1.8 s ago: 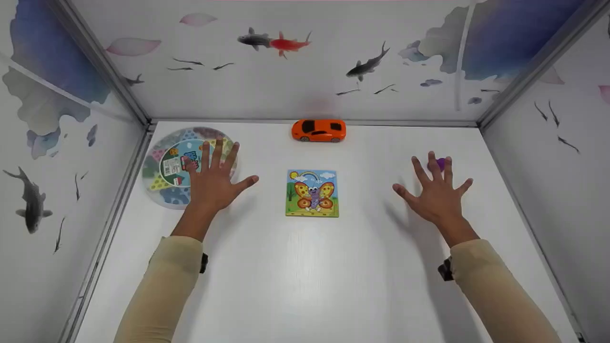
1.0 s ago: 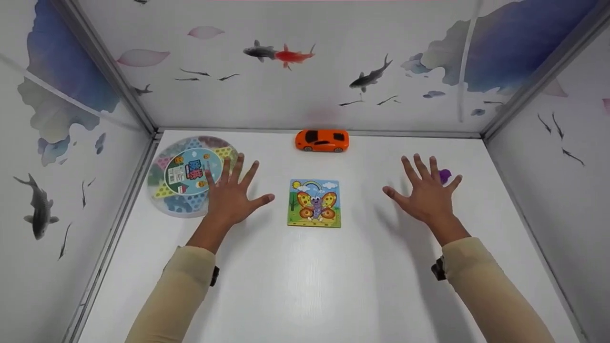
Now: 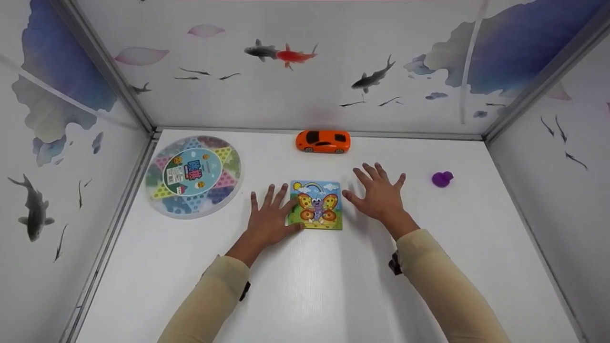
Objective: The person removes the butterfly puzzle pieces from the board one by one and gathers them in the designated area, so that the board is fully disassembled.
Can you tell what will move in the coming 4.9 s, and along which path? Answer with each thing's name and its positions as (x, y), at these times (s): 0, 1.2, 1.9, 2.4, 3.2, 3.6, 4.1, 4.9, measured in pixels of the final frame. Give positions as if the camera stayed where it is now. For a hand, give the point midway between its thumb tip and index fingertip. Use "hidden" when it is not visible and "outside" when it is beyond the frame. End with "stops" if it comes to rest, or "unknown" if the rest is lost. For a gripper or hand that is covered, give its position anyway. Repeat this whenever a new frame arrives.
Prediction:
right hand: (353, 182) (317, 197) (307, 193) (304, 192) (302, 193) (302, 190) (301, 191) (308, 190)

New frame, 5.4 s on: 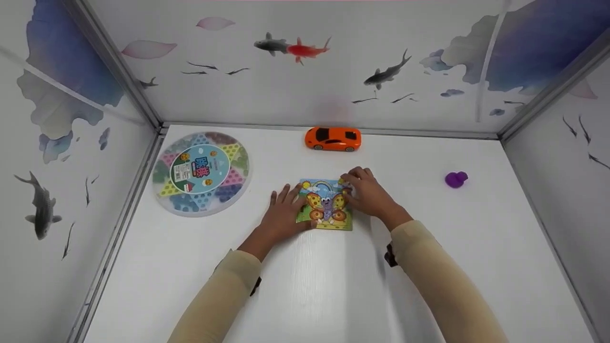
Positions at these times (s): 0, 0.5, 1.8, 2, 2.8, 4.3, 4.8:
sun corner puzzle piece: (346, 185) (365, 189) (369, 193) stops
right hand: (345, 188) (365, 194) (367, 196) (356, 195) (331, 192) (327, 193) (325, 193)

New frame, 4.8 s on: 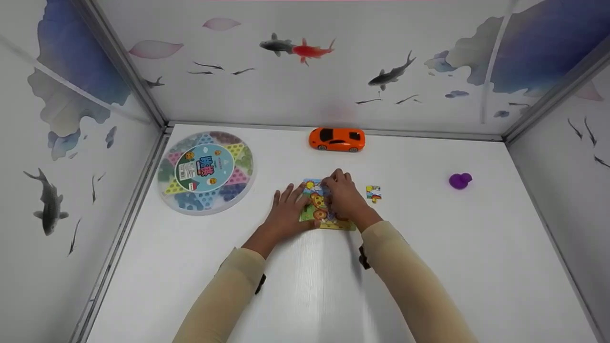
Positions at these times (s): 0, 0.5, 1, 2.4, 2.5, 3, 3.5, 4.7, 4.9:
rainbow edge puzzle piece: (326, 186) (325, 187) (338, 186) (392, 193) (392, 193) (391, 193) hidden (392, 193) (392, 193)
right hand: (329, 193) (327, 194) (341, 193) (395, 195) (394, 195) (394, 196) (379, 194) (347, 193) (346, 192)

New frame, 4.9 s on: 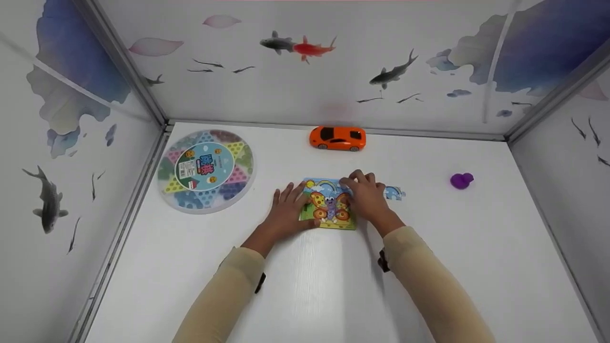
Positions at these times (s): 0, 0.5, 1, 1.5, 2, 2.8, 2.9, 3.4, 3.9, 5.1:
cloud corner puzzle piece: (344, 188) (345, 188) (343, 187) (343, 188) (342, 188) (341, 189) (341, 189) (343, 189) (363, 188) (411, 194)
right hand: (346, 191) (345, 192) (344, 192) (344, 193) (343, 192) (340, 193) (340, 194) (346, 196) (363, 195) (412, 197)

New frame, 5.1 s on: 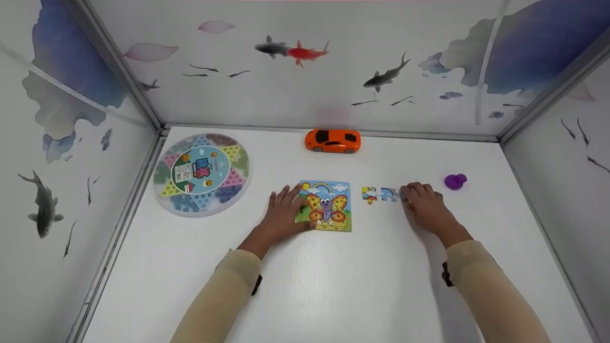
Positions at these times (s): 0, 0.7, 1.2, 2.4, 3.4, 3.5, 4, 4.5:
right hand: (407, 198) (406, 198) (395, 196) (315, 208) (308, 203) stops

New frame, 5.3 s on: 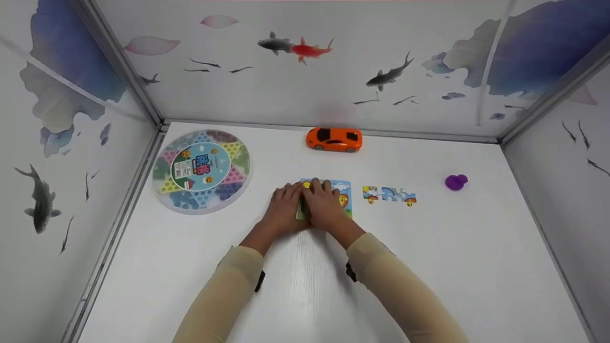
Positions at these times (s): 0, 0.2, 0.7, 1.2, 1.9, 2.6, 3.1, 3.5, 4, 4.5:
green tree puzzle piece: (304, 202) (305, 202) (308, 200) (331, 202) (358, 208) (368, 213) (369, 213) (369, 213) (369, 213) hidden
right hand: (309, 201) (309, 202) (313, 200) (328, 204) (359, 212) (370, 218) (371, 217) (372, 218) (372, 218) (349, 215)

